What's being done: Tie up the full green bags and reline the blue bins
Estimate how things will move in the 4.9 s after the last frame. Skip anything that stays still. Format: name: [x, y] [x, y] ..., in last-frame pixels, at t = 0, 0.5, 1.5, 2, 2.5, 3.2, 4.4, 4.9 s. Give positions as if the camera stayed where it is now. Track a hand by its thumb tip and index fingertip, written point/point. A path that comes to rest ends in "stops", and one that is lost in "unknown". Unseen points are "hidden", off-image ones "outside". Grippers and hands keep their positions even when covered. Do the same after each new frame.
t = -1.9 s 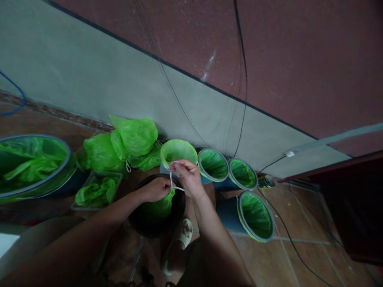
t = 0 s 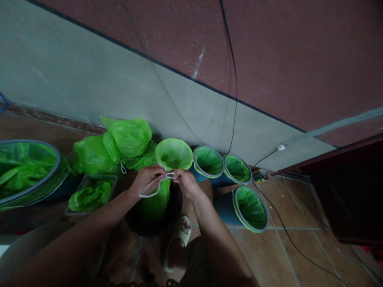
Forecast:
left hand: [167, 176]/[167, 180] [156, 175]/[155, 180] [170, 178]/[167, 182] [166, 171]/[166, 176] [163, 174]/[163, 174] [165, 182]/[163, 182] unknown
right hand: [174, 173]/[174, 178] [182, 180]/[184, 185] [168, 170]/[167, 167] [162, 180]/[162, 172] [163, 182]/[160, 183] [162, 183]/[164, 181] unknown

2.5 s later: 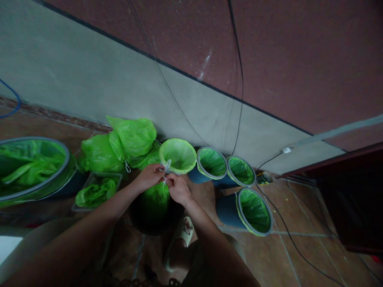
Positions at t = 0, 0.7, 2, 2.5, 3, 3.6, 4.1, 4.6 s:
full green drawstring bag: [154, 200] [156, 203] hidden [158, 197] [154, 208] [143, 138] [119, 132] [104, 128]
left hand: [167, 174]/[167, 174] [169, 182]/[167, 182] unknown

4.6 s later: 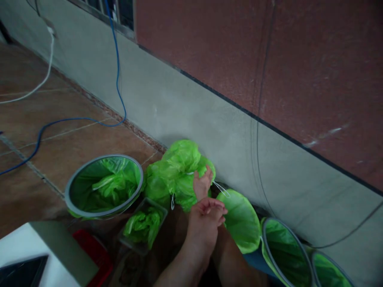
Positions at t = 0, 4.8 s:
left hand: [226, 206]/[226, 209] [245, 235]/[239, 227]
right hand: [195, 171]/[204, 164] outside/[281, 278]

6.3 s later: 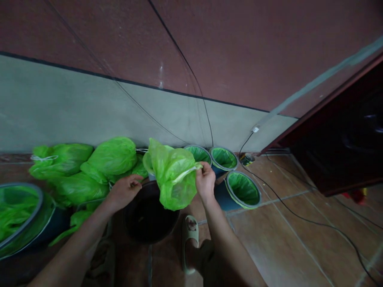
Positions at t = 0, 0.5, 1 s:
empty green bin liner: [174, 174] [187, 166] [176, 167]
left hand: [146, 188]/[147, 183] [170, 190]/[170, 186] [144, 177]/[146, 170]
right hand: [198, 168]/[194, 166] [172, 178]/[166, 175] [190, 169]/[187, 168]

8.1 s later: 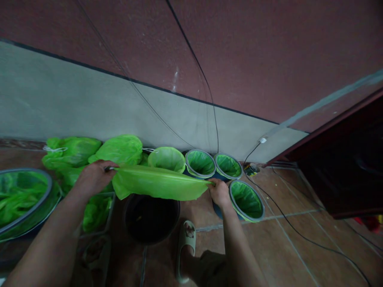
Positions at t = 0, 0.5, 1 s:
empty green bin liner: [160, 183] [160, 184] [162, 195]
left hand: [117, 171]/[119, 169] [111, 158]/[109, 160] [129, 167]/[137, 179]
right hand: [209, 185]/[206, 182] [220, 173]/[216, 175] [218, 175]/[217, 181]

